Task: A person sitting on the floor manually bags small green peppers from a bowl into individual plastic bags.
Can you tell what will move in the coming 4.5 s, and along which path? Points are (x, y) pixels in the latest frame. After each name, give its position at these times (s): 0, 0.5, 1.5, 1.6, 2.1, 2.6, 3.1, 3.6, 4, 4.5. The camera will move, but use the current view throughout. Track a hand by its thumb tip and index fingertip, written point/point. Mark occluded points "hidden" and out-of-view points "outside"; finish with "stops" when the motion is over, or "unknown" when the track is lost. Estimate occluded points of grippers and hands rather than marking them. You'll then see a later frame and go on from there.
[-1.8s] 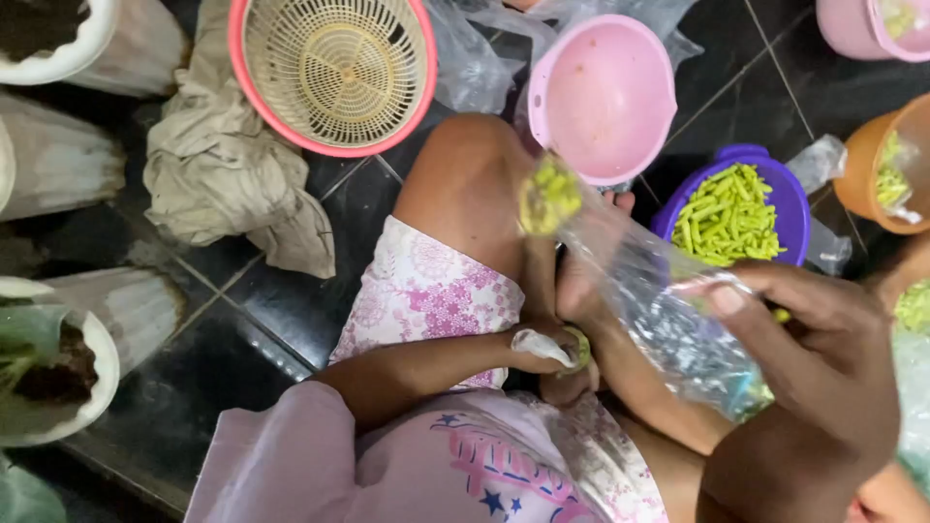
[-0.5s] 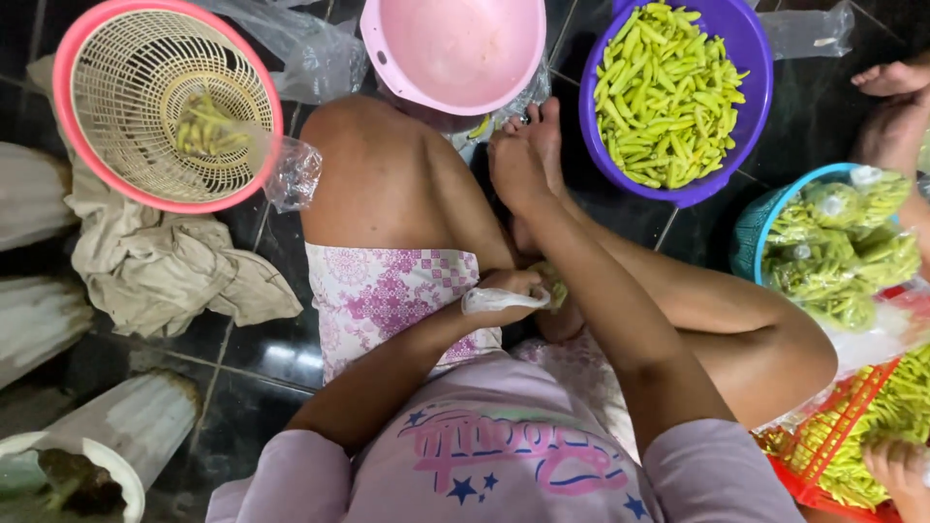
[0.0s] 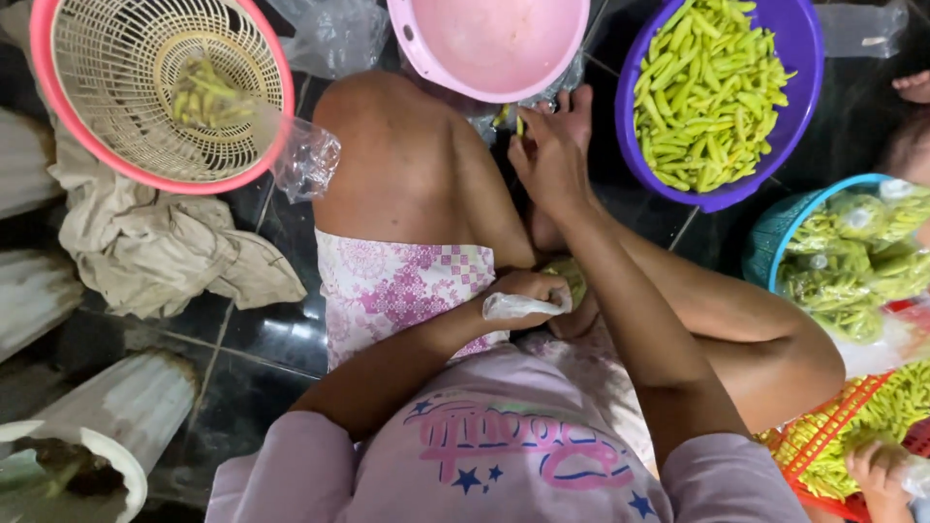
clear plastic pepper bag: (549, 296) (542, 299) (533, 287) (542, 292) (536, 294) (540, 292) (536, 294) (540, 306) (528, 301) (542, 298)
purple bowl of green peppers: (718, 90) (718, 90) (669, 155) (679, 162) (668, 170) stops
left hand: (561, 304)/(558, 305) (556, 304)/(560, 308) (539, 296)/(546, 294) (545, 299)/(552, 297) (539, 303)/(546, 302) (542, 302)/(548, 306) (544, 302)/(549, 302) (543, 310)/(557, 310) (527, 310)/(534, 311) (520, 309)/(528, 314)
right hand: (505, 150)/(513, 113) (502, 138)/(501, 112) (608, 240)/(609, 223) (618, 231)/(618, 221) (643, 125)/(645, 88) (653, 174)/(667, 143) (620, 157)/(619, 136) (694, 170)/(698, 156) (708, 225)/(715, 191) (543, 356)/(573, 304)

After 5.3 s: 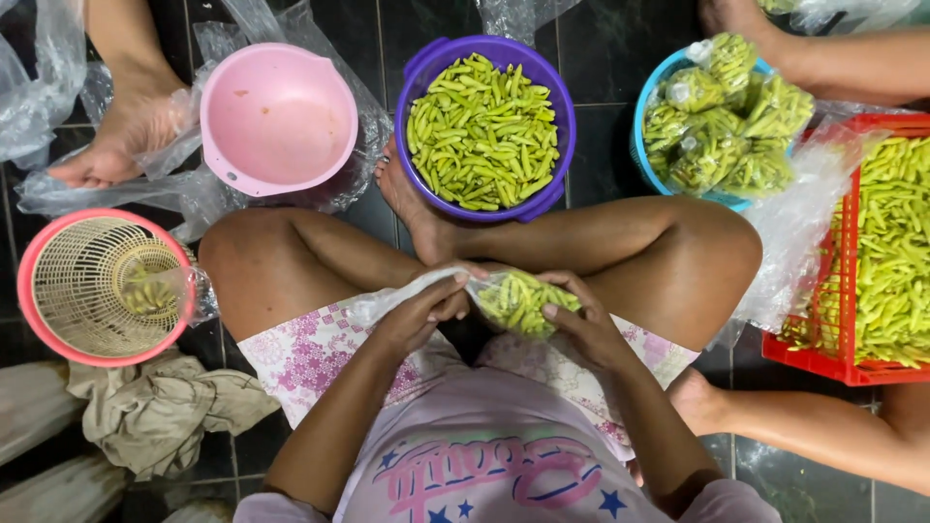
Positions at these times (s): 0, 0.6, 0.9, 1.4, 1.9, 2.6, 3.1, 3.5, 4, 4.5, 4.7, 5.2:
clear plastic pepper bag: (506, 299) (586, 191) (605, 187) (568, 163) (438, 167) (403, 161) (427, 143) (416, 135) (520, 75) outside outside (637, 21)
left hand: (461, 278)/(485, 275) (506, 183)/(533, 172) (521, 190)/(547, 189) (506, 185)/(543, 179) (497, 279)/(526, 269) (481, 284)/(496, 271) (486, 278)/(501, 269) (486, 279)/(500, 267) (489, 279)/(501, 267) (486, 277)/(499, 266) stops
right hand: (542, 310)/(539, 274) (649, 179)/(650, 155) (652, 160)/(655, 153) (657, 133)/(657, 136) (615, 81)/(625, 82) (590, 26)/(603, 26) outside outside outside unknown

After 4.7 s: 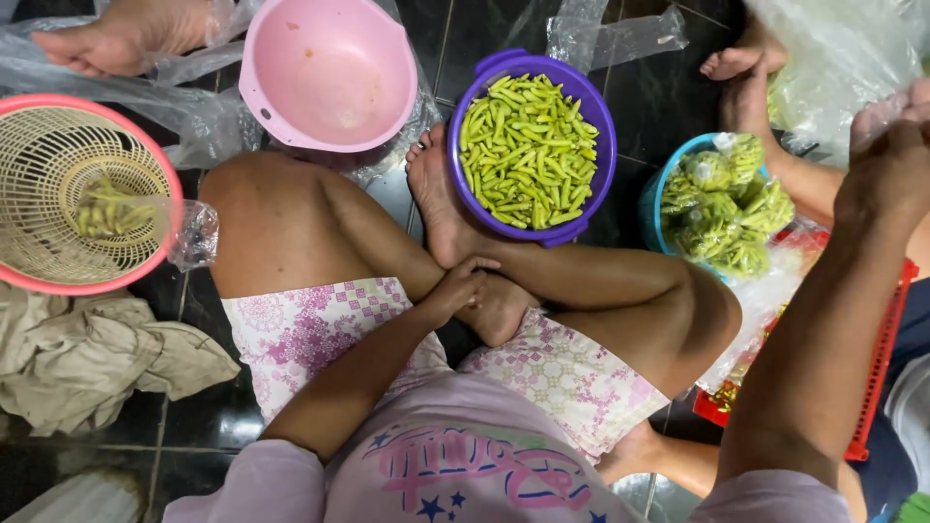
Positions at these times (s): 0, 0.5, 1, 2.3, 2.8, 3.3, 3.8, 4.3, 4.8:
clear plastic pepper bag: (850, 58) (698, 82) (629, 49) stops
clear plastic pepper bag: hidden hidden (716, 178) (664, 251) (491, 288) (478, 287) (488, 309) (416, 315) (497, 291)
left hand: (484, 274)/(498, 265) (486, 275)/(501, 271) (489, 273)/(502, 268) (480, 273)/(496, 268) (459, 279)/(470, 267) (473, 285)/(485, 272) (458, 309)/(467, 310) (440, 313)/(437, 325) (465, 300)/(477, 298)
right hand: (898, 122)/(920, 85) (714, 149)/(727, 129) (714, 169)/(725, 147) (691, 276)/(695, 250) (507, 280)/(500, 264) (490, 283)/(486, 273) (515, 337)/(510, 330) (486, 313)/(473, 295) (482, 320)/(492, 281)

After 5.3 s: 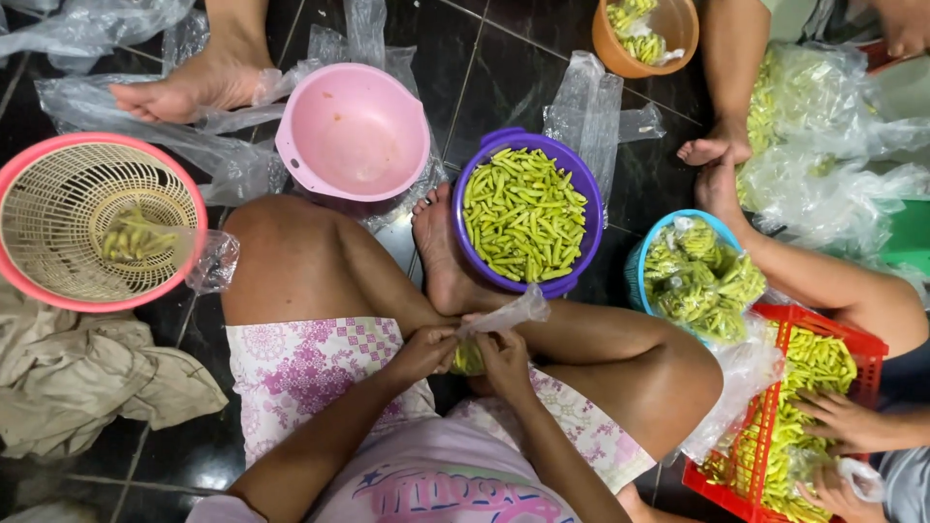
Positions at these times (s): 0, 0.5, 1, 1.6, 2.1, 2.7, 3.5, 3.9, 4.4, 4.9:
clear plastic pepper bag: (480, 340) (486, 347) (476, 323) (561, 293) (582, 253) (574, 205) (595, 184) (638, 172) (690, 161) (644, 120)
left hand: (454, 340)/(464, 352) (456, 345)/(471, 335) (443, 335)/(460, 331) (446, 329)/(470, 315) (447, 331)/(455, 302) (447, 335)/(457, 308) (448, 334)/(460, 309) (451, 335)/(462, 311) (450, 333)/(461, 312) (440, 332)/(455, 314)
right hand: (469, 335)/(468, 320) (533, 328)/(531, 321) (443, 382)/(466, 332) (565, 345)/(590, 311) (615, 270)/(634, 249) (659, 190)/(662, 176) (702, 130)/(705, 119) (754, 120)/(755, 105) (816, 132)/(804, 127) (714, 191)/(716, 181)

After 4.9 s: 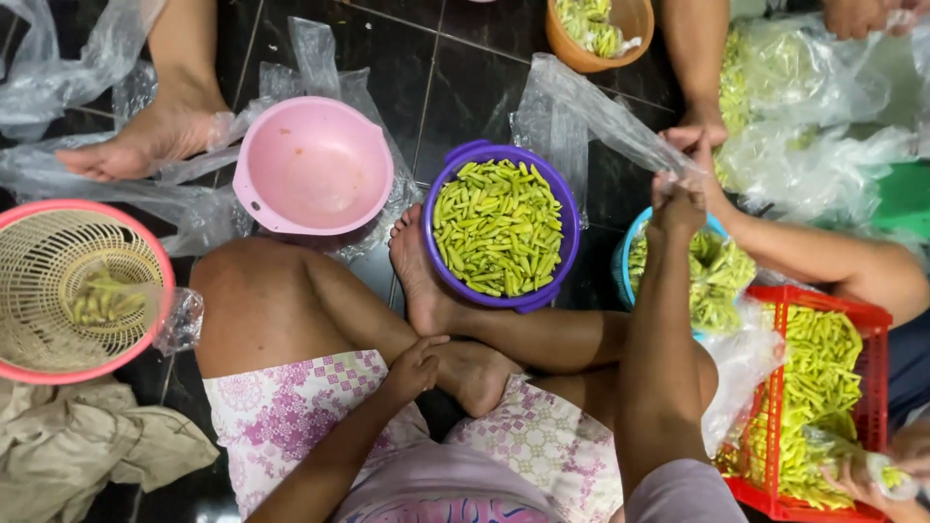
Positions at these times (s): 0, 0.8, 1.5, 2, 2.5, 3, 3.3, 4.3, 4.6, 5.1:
clear plastic pepper bag: (610, 119) (565, 138) stops
clear plastic pepper bag: hidden (675, 237) (637, 273) (455, 376) (446, 366) (460, 395) (448, 376) (574, 329) (568, 262) (537, 250)
left hand: (434, 357)/(447, 337) (431, 361)/(449, 347) (436, 366)/(453, 354) (432, 364)/(450, 350) (439, 362)/(451, 331) (441, 382)/(454, 363) (438, 368)/(446, 382) (414, 358)/(440, 321) (418, 348)/(415, 308) (423, 348)/(413, 309)
right hand: (689, 180)/(690, 170) (685, 232)/(691, 210) (667, 281)/(684, 250) (470, 383)/(465, 361) (440, 358)/(444, 349) (470, 378)/(469, 373) (445, 414)/(448, 331) (593, 351)/(622, 313) (602, 272)/(618, 252) (579, 236)/(585, 227)

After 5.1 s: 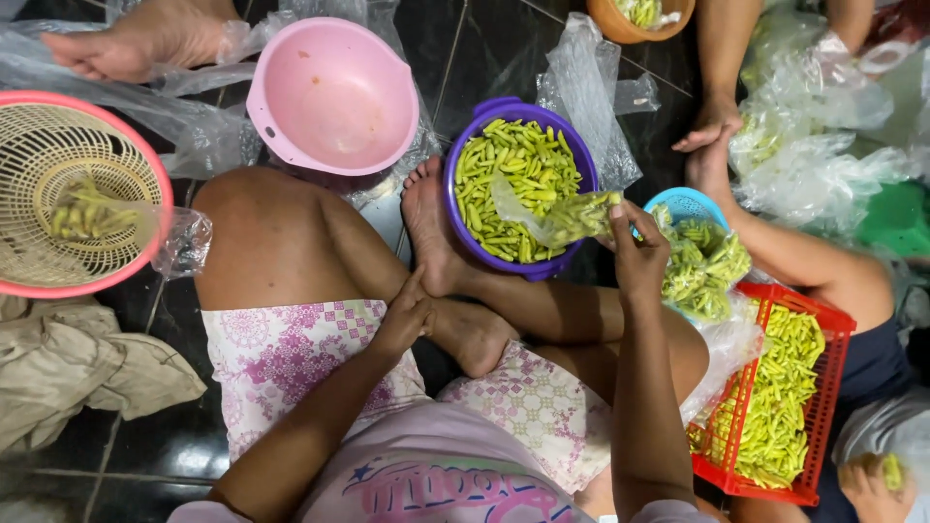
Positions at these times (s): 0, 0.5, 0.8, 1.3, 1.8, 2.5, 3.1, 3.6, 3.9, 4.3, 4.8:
clear plastic pepper bag: (570, 216) (573, 195) (589, 184) (617, 162) (634, 152) (578, 156) (573, 186) (558, 187) (565, 190) (595, 179) (642, 161)
left hand: (427, 302)/(421, 261) (436, 304)/(436, 268) (439, 310)/(446, 282) (438, 315)/(446, 283) (439, 308)/(446, 282) (436, 305)/(439, 284) (434, 311)/(442, 287) (435, 312)/(452, 298) (437, 313)/(454, 302) (438, 315)/(456, 304) (438, 323)/(454, 308)
right hand: (618, 208)/(622, 201) (645, 185)/(652, 182) (683, 156)/(692, 159) (732, 124)/(743, 130) (751, 105)/(765, 111) (580, 146)/(586, 130) (585, 181)/(585, 175) (563, 190)/(575, 181) (585, 193)/(587, 194) (622, 180)/(620, 190) (651, 161)/(648, 161)

